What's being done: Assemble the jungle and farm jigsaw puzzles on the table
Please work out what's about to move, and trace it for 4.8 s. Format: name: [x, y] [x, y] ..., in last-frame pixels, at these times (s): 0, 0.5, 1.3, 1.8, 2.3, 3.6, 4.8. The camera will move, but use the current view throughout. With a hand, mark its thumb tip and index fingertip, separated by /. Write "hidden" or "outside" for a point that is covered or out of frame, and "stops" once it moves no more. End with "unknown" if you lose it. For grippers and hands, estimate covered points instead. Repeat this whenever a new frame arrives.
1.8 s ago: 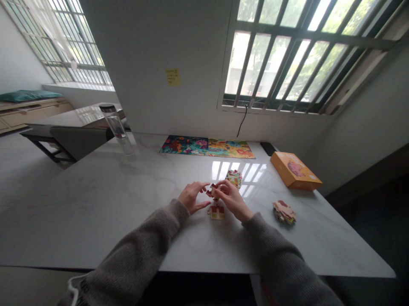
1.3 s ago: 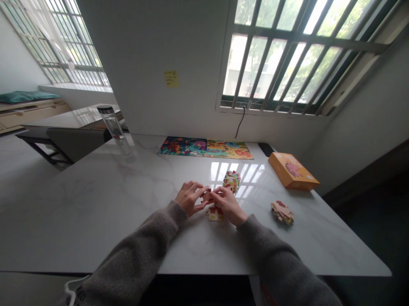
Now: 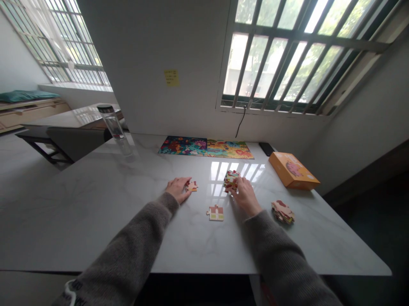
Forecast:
red, pink and yellow puzzle piece: [231, 179] [216, 185] [211, 194] [210, 196] [213, 198] [208, 190] [213, 195]
left hand: [189, 191]/[192, 179] [195, 188]/[198, 180] [207, 201]/[210, 187] [208, 204]/[205, 192] [211, 204]/[210, 192] [189, 189]/[191, 181] [210, 200]/[209, 196]
right hand: [230, 188]/[232, 184] [219, 186]/[220, 185] [213, 190]/[210, 194] [220, 190]/[215, 186] [222, 205]/[219, 190] [236, 189]/[235, 180] [224, 198]/[218, 196]

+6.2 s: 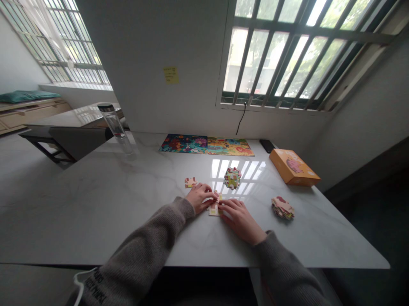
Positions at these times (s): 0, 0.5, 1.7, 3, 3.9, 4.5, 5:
red, pink and yellow puzzle piece: [215, 198] [216, 197] [212, 199] [201, 181] [187, 176] stops
yellow-green puzzle piece: [232, 176] [232, 176] [232, 176] [233, 177] [209, 190] [210, 192] [208, 194]
pale teal patterned puzzle piece: hidden hidden hidden hidden [233, 176] [231, 178] [226, 184]
left hand: [214, 201]/[216, 200] [213, 200]/[215, 197] [210, 200]/[212, 199] [198, 184]/[201, 183] [210, 196]/[208, 187] [206, 195]/[207, 189] [203, 198]/[203, 195]
right hand: [222, 214]/[216, 208] [223, 215]/[217, 212] [223, 214]/[218, 214] [236, 184]/[234, 176] [214, 188]/[216, 191] [233, 185]/[235, 177] [230, 182]/[228, 181]

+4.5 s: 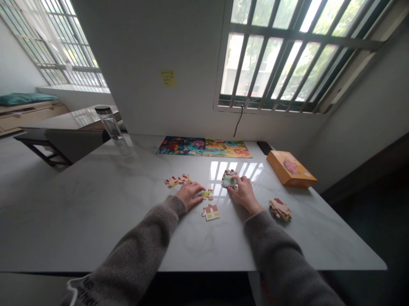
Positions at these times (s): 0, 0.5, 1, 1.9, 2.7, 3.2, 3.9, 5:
yellow-green puzzle piece: [207, 195] [205, 196] [197, 194] [198, 194] [200, 195] [203, 196] [203, 195] [201, 190]
pale teal patterned puzzle piece: [228, 180] [223, 186] [217, 193] [217, 191] [210, 188] [203, 187] [203, 187] [201, 183]
brown and yellow fence puzzle piece: hidden hidden [230, 176] [230, 176] [230, 176] [230, 176] [230, 176] [212, 187]
left hand: [203, 198]/[204, 192] [200, 201]/[200, 197] [191, 197]/[191, 194] [193, 197]/[193, 194] [194, 198]/[195, 195] [198, 199]/[197, 197] [201, 200]/[205, 191] [195, 187]/[199, 179]
right hand: [230, 187]/[232, 179] [227, 185]/[226, 183] [220, 192]/[218, 189] [222, 198]/[214, 185] [215, 191]/[211, 186] [207, 188]/[200, 188] [209, 195]/[201, 194] [216, 185]/[216, 183]

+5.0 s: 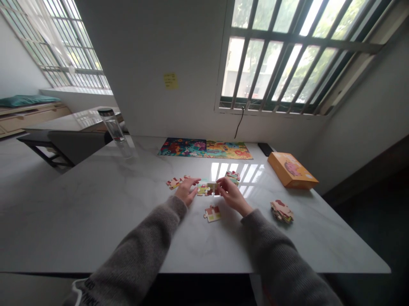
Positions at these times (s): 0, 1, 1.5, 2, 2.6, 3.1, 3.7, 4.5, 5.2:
brown and yellow fence puzzle piece: [214, 189] [204, 201] [197, 215] [194, 212] [194, 216] [196, 217] [200, 216] stops
left hand: [197, 188]/[201, 180] [201, 209]/[202, 195] [196, 221]/[197, 207] [196, 222]/[195, 203] [196, 220]/[198, 213] [192, 221]/[198, 213] [198, 219]/[201, 214] [202, 220]/[206, 215] [200, 212]/[203, 206]
right hand: [217, 187]/[217, 184] [212, 192]/[211, 191] [213, 223]/[208, 209] [214, 218]/[210, 205] [214, 218]/[210, 206] [216, 221]/[213, 210] [210, 219]/[207, 211] [234, 188]/[233, 178] [231, 189]/[233, 182]

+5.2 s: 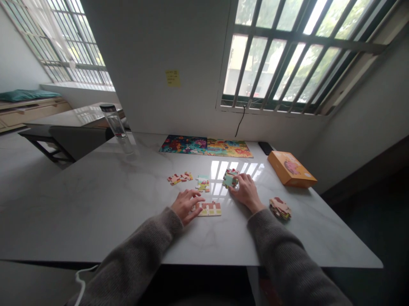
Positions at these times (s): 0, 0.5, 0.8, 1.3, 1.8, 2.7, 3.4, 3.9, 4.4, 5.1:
red and pink puzzle piece: [174, 179] [174, 179] [174, 179] [168, 179] [157, 179] stops
red, pink and yellow puzzle piece: [187, 176] [187, 176] [187, 176] [184, 175] [170, 174] stops
mint green puzzle piece: [229, 179] [202, 196] [201, 197] [204, 194] [203, 191] [193, 179] [194, 179] stops
left hand: [200, 208]/[204, 202] [197, 202]/[201, 190] [194, 199]/[199, 187] [185, 186]/[188, 180] [196, 196]/[199, 185] [190, 182]/[197, 178] [190, 183]/[197, 181] [193, 183]/[198, 182] stops
right hand: [231, 186]/[233, 179] [208, 202]/[204, 190] [207, 203]/[204, 192] [209, 200]/[208, 189] [208, 194]/[208, 189] [207, 191]/[202, 186] [208, 194]/[202, 187] [207, 194]/[202, 187] [211, 189]/[206, 182] [232, 185]/[234, 177]

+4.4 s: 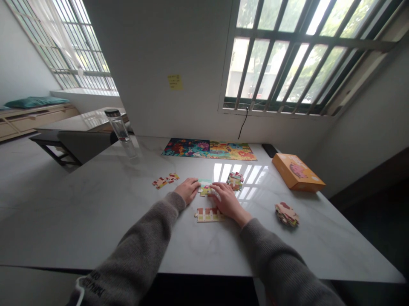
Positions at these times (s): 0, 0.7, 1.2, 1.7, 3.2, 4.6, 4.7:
brown and yellow edge puzzle piece: [235, 179] [234, 181] [219, 188] [213, 193] [190, 216] stops
left hand: [197, 189]/[201, 186] [196, 188]/[201, 185] [207, 193]/[209, 185] [210, 196]/[215, 186] [190, 221]/[195, 208] [194, 220]/[197, 211] [194, 220]/[197, 211]
right hand: [214, 194]/[209, 186] [235, 189]/[237, 181] [220, 189]/[217, 183] [216, 190]/[220, 187] [208, 214]/[203, 217] [205, 223]/[195, 219] [206, 222]/[195, 219]

